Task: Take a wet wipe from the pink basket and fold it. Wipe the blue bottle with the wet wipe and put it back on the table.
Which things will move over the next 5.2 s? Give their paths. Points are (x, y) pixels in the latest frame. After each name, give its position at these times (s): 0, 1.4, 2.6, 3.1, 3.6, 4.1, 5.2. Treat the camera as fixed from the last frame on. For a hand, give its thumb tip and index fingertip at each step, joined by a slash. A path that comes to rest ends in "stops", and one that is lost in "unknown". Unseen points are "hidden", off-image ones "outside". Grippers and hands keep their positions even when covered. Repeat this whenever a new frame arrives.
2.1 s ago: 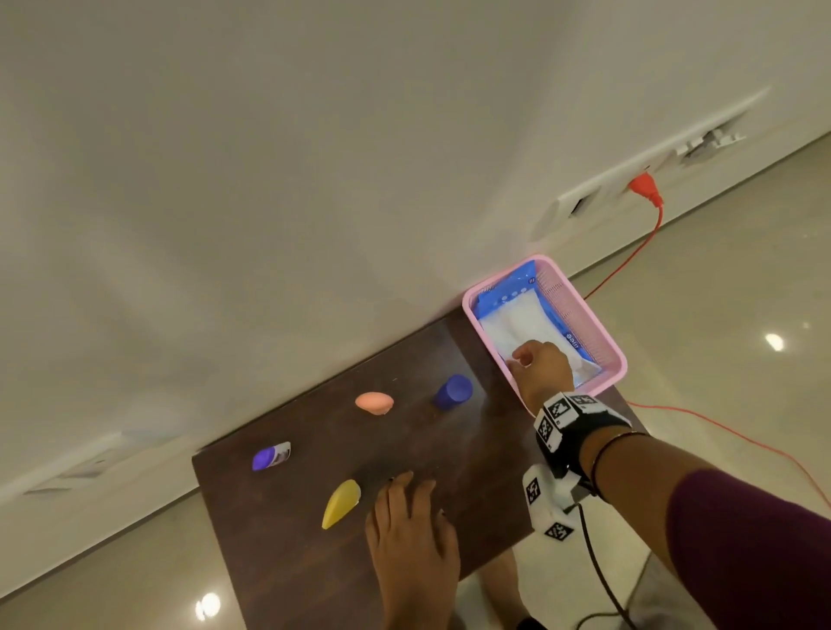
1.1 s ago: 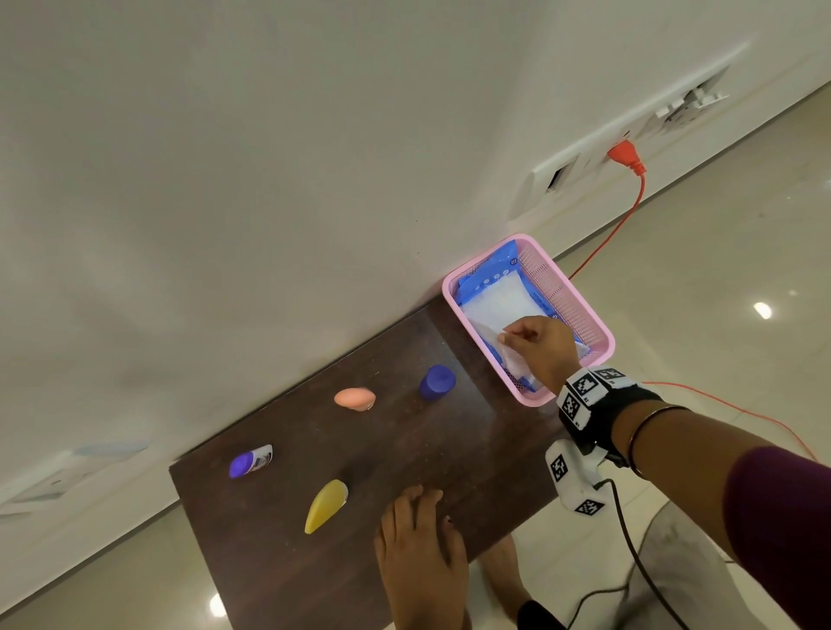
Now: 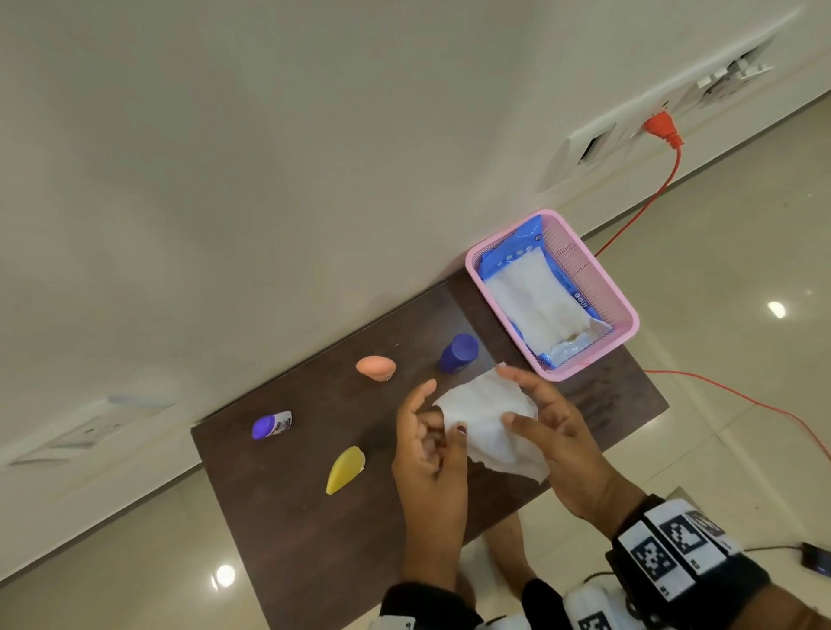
white wet wipe: (491, 421) (445, 414) (478, 390) (478, 387) (473, 381) (489, 409) (483, 351)
left hand: (460, 419)/(436, 379) (425, 411)/(403, 381) (426, 382)/(452, 378) (465, 389)/(443, 357) (455, 387)/(437, 350) (471, 402)/(475, 404) (456, 385)/(432, 340)
right hand: (492, 413)/(498, 370) (471, 359)/(456, 355) (483, 373)/(483, 372) (483, 377)/(465, 360) (507, 346)/(498, 330) (480, 402)/(492, 393) (487, 359)/(483, 338)

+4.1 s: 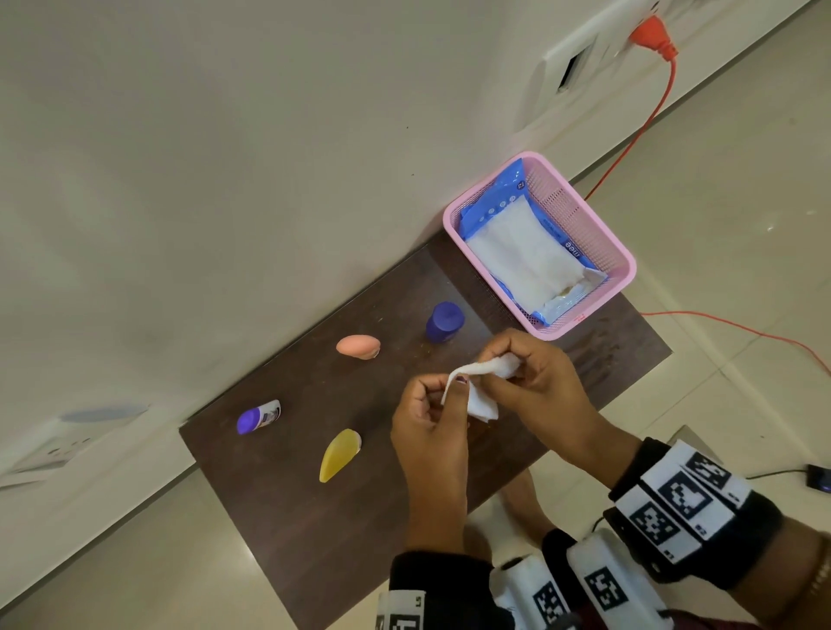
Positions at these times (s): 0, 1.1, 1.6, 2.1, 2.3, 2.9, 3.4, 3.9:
white wet wipe: (478, 382) (467, 319) (446, 326) (445, 320) (433, 321) (430, 309) (438, 331) (432, 311)
left hand: (459, 375)/(463, 377) (443, 358)/(412, 313) (446, 331)/(451, 304) (445, 327)/(448, 304) (440, 331)/(444, 314) (439, 332)/(443, 321) (442, 338)/(450, 309) (447, 335)/(451, 325)
right hand: (468, 375)/(479, 364) (472, 328)/(467, 304) (464, 347)/(449, 323) (463, 343)/(447, 315) (451, 340)/(437, 319) (443, 319)/(433, 302) (453, 340)/(442, 326) (441, 324)/(435, 309)

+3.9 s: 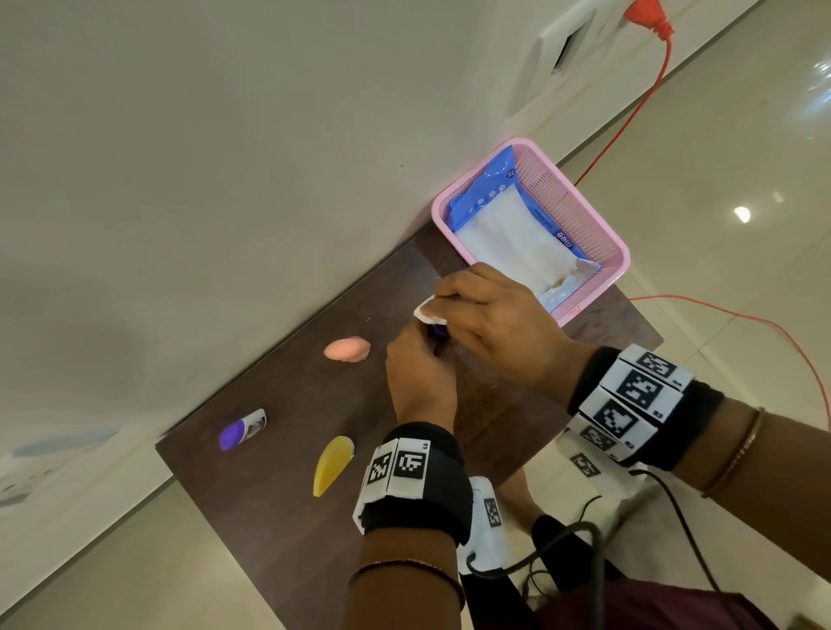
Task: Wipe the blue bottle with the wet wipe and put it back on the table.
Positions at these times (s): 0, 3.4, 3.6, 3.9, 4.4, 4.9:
white wet wipe: (427, 312) (343, 337) (360, 414) (341, 312) (336, 322) (330, 322)
blue Nivea bottle: (436, 330) hidden hidden hidden (380, 408) (371, 408)
right hand: (437, 325)/(430, 308) (363, 333)/(340, 318) (382, 415)/(351, 397) (367, 311)/(333, 290) (359, 316)/(324, 305) (348, 319)/(322, 307)

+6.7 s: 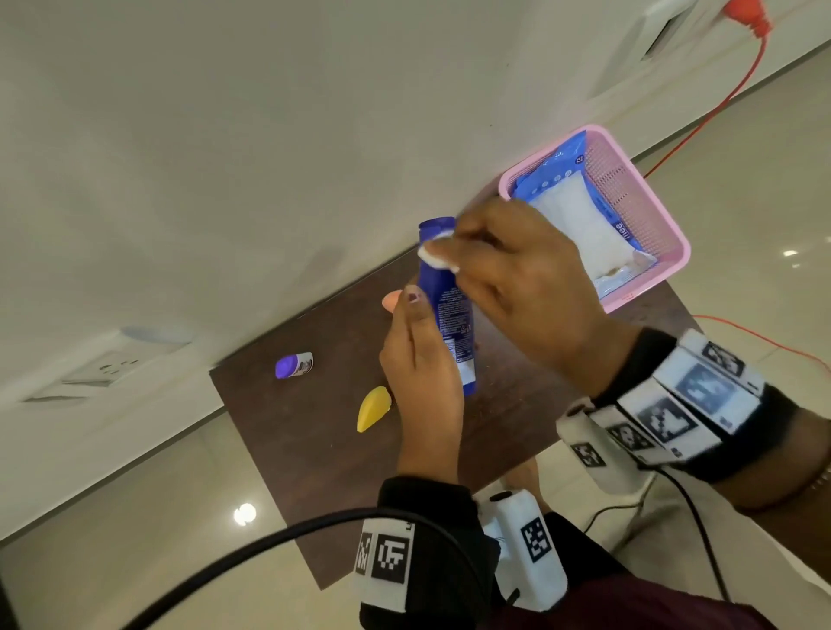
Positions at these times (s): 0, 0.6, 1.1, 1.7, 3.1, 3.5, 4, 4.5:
white wet wipe: (436, 253) (431, 248) (435, 287) (454, 275) (440, 319) (418, 293) (426, 301) (428, 327)
blue Nivea bottle: (448, 307) (441, 295) (438, 285) (449, 301) (431, 283) (427, 292) (420, 283) (413, 273)
left hand: (416, 282)/(456, 296) (473, 297)/(435, 253) (478, 311)/(418, 247) (501, 327)/(435, 266) (485, 325)/(415, 250) (477, 330)/(412, 259) unknown
right hand: (450, 265)/(442, 243) (457, 261)/(437, 239) (453, 295)/(437, 277) (465, 276)/(451, 264) (448, 324)/(435, 305) (436, 291)/(409, 279) (438, 307)/(411, 285) (435, 333)/(409, 307)

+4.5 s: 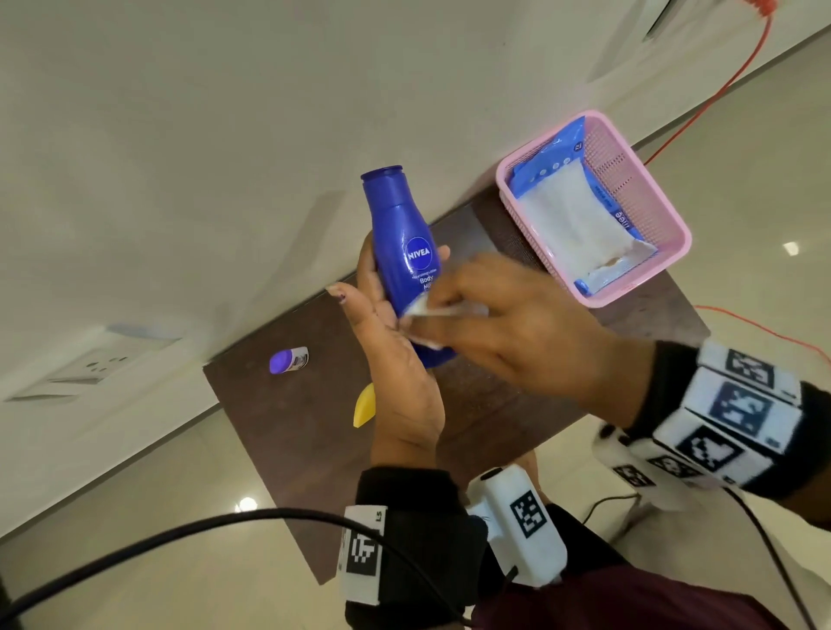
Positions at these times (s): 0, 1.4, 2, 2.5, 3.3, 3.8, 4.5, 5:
white wet wipe: (425, 320) (429, 283) (429, 314) (469, 318) (456, 287) (460, 314) (439, 279) (438, 344)
blue Nivea bottle: (409, 264) (423, 277) (422, 278) (433, 279) (433, 279) (429, 288) (431, 294) (406, 278)
left hand: (345, 280)/(339, 214) (348, 295)/(407, 236) (356, 294)/(411, 241) (411, 292)/(418, 255) (402, 283)/(403, 250) (399, 294)/(407, 260) (437, 305)/(419, 269) (363, 303)/(419, 249)
right hand: (432, 326)/(405, 300) (439, 282)/(416, 256) (432, 322)/(409, 296) (471, 338)/(462, 294) (473, 285)/(455, 268) (475, 308)/(455, 292) (457, 275)/(439, 245) (448, 356)/(428, 325)

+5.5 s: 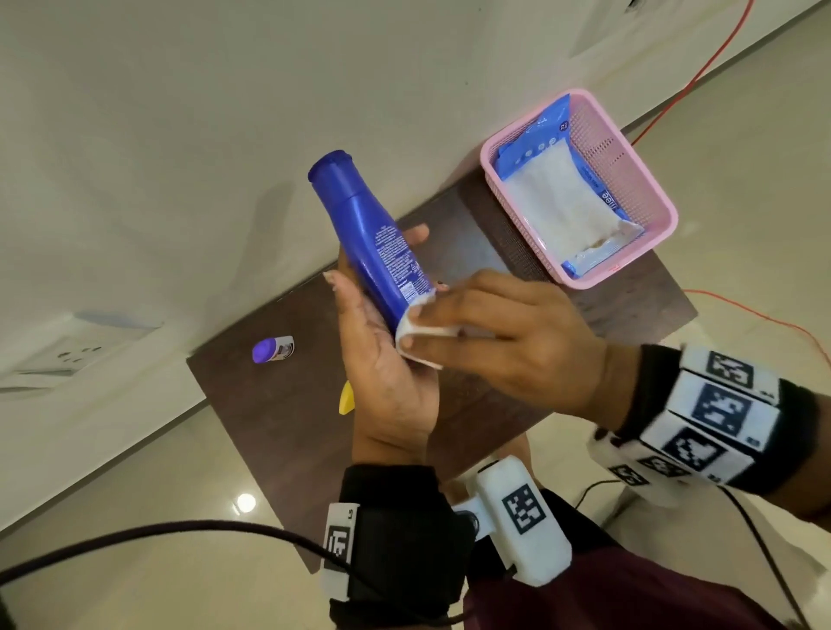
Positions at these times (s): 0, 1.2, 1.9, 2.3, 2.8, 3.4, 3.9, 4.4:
white wet wipe: (421, 331) (447, 317) (419, 251) (428, 248) (425, 279) (430, 300) (425, 315) (413, 315)
blue Nivea bottle: (374, 247) (377, 262) (404, 265) (417, 266) (413, 273) (403, 281) (401, 283) (382, 271)
left hand: (343, 280)/(397, 226) (344, 287)/(372, 243) (380, 283)/(386, 242) (389, 284)/(395, 248) (387, 286)/(395, 262) (388, 287)/(390, 254) (369, 294)/(417, 270) (352, 283)/(410, 247)
right hand: (427, 349)/(406, 315) (448, 335)/(428, 299) (423, 266)/(414, 233) (436, 258)/(420, 232) (434, 309)/(420, 270) (442, 305)/(414, 286) (426, 298)/(398, 294) (419, 333)/(396, 309)

